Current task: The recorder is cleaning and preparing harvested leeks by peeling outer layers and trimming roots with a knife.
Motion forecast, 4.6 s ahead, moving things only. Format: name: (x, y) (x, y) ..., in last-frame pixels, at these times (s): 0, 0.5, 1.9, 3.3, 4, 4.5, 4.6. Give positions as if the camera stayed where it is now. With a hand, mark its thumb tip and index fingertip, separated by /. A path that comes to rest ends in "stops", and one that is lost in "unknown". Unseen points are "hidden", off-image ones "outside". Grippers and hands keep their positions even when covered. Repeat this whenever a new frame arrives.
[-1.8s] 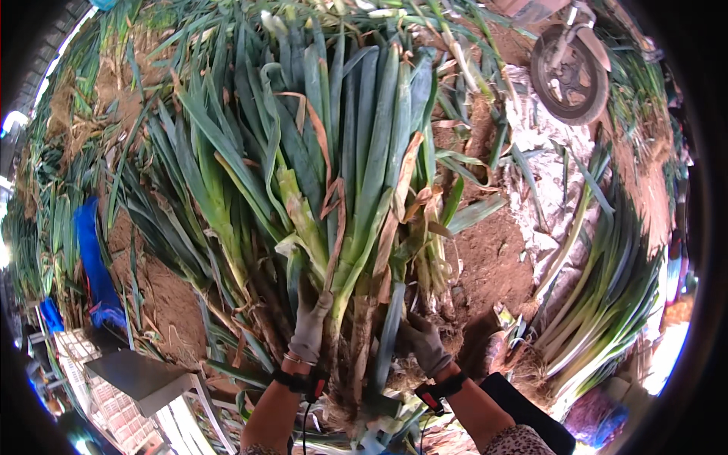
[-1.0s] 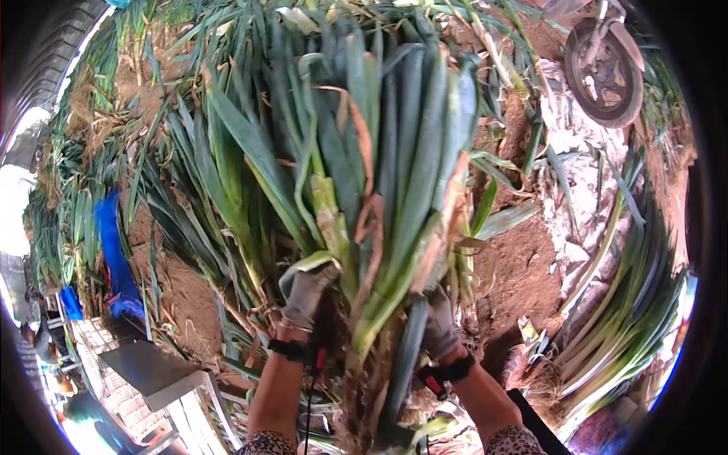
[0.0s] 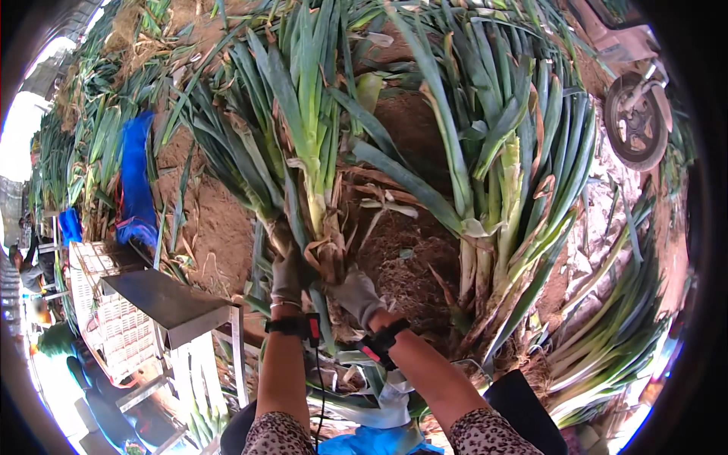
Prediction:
smaller bunch of unpeeled leeks: (293, 182) (325, 217) outside hidden hidden hidden hidden
peeled leek with slender white stalk: hidden hidden (206, 450) outside (649, 335) (617, 335) (621, 335)
left hand: (276, 247)/(283, 253) (324, 263)/(351, 255) (181, 427)/(175, 405) outside unknown
right hand: (304, 293)/(335, 262) (361, 328)/(386, 286) outside unknown

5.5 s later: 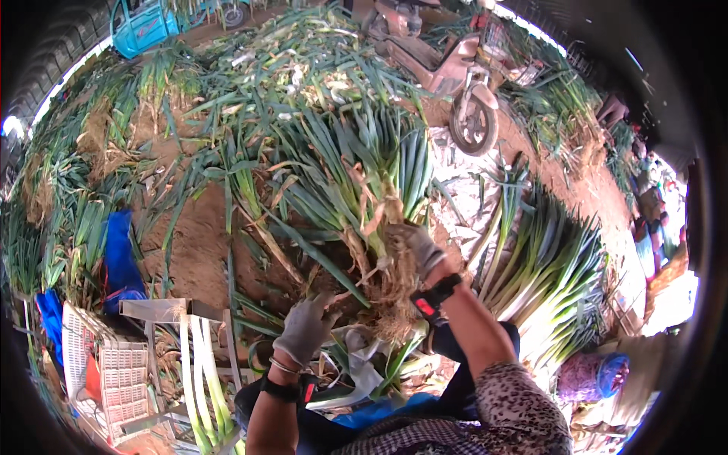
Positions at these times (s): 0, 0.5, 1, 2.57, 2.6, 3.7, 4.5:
thick leek with broad green leaves: (391, 205) (482, 308) (289, 318) (256, 321) (254, 317) (245, 323) (225, 305)
left hand: (335, 312)/(329, 297) (369, 292)/(378, 287) (246, 302)/(259, 283) (205, 301)/(220, 281) (199, 299)/(217, 279) (212, 298)/(219, 285) (206, 297)/(207, 283)
right hand: (389, 232)/(383, 229) (536, 407)/(533, 361) (412, 396)/(404, 368) (306, 385)/(299, 367) (303, 383)/(299, 363) (323, 383)/(316, 376) (295, 364)/(282, 335)

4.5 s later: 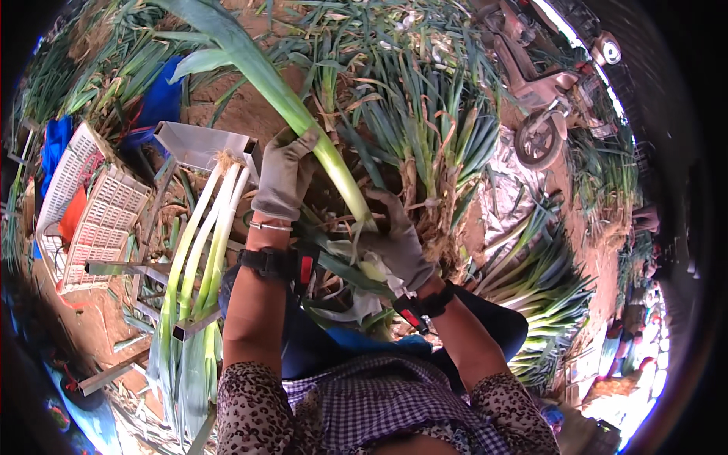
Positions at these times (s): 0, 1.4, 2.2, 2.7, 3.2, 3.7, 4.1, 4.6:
thick leek with broad green leaves: (321, 148) (319, 170) (332, 171) (343, 171) (318, 164) (334, 181) (322, 159) (344, 184)
left hand: (307, 130)/(311, 121) (327, 168)/(331, 169) (343, 167)/(346, 168) (352, 160)/(352, 165) (332, 153)/(331, 157) (349, 174)/(344, 176) (299, 129)/(323, 135) (331, 163)/(343, 158)
right hand: (356, 239)/(359, 203) (452, 350)/(450, 343) (436, 332)/(426, 334) (421, 311)/(432, 284) (428, 329)/(427, 311) (386, 278)/(382, 262) (372, 302)/(366, 283) (334, 192)/(352, 167)

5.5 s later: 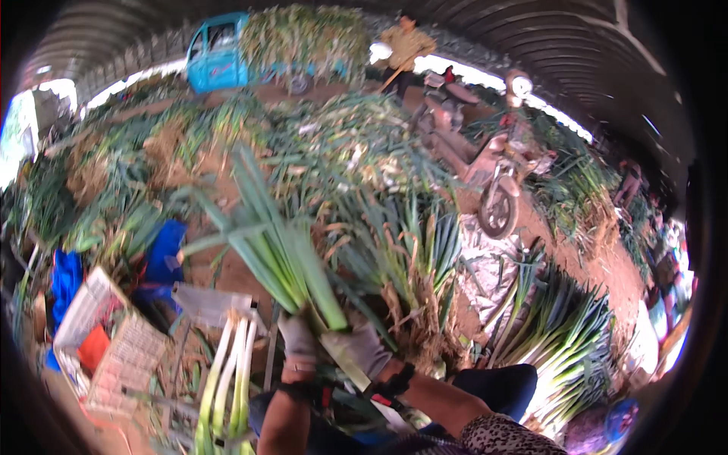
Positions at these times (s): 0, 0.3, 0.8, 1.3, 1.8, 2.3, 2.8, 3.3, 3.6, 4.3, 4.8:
thick leek with broad green leaves: (315, 326) (291, 305) (298, 305) (297, 312) (290, 312) (273, 309) (263, 303) (264, 308) (261, 310) (306, 303) (303, 307)
left hand: (304, 298)/(299, 290) (267, 292)/(276, 287) (276, 290)/(287, 285) (271, 296)/(286, 290) (260, 297)/(274, 290) (238, 289)/(249, 283) (222, 282)/(234, 278) (223, 288)/(234, 281) (223, 288)/(237, 280) (310, 297)/(309, 297) (304, 297)/(301, 300)
right hand: (331, 332)/(334, 313) (389, 379)/(383, 370) (328, 343)/(339, 336) (326, 340)/(333, 338) (329, 332)/(333, 332) (372, 373)/(366, 348) (427, 395)/(417, 379) (334, 359)/(346, 357) (391, 378)/(392, 372) (364, 379)/(351, 370) (412, 395)/(420, 360)

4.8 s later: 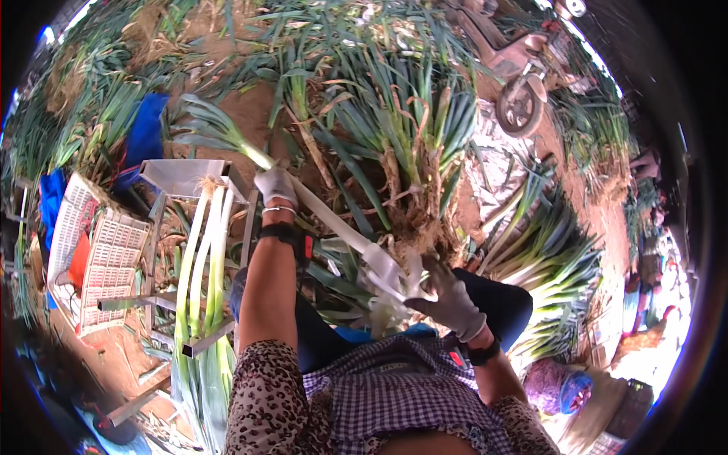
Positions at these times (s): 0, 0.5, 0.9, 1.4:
thick leek with broad green leaves: (276, 173) (260, 176) (289, 178) (331, 172)
left hand: (278, 161)/(275, 164) (267, 160)/(263, 165) (290, 165)/(283, 167) (339, 162)/(343, 165)
right hand: (397, 303)/(411, 257) (397, 287)/(408, 245) (363, 294)/(361, 286) (375, 254)/(379, 231)

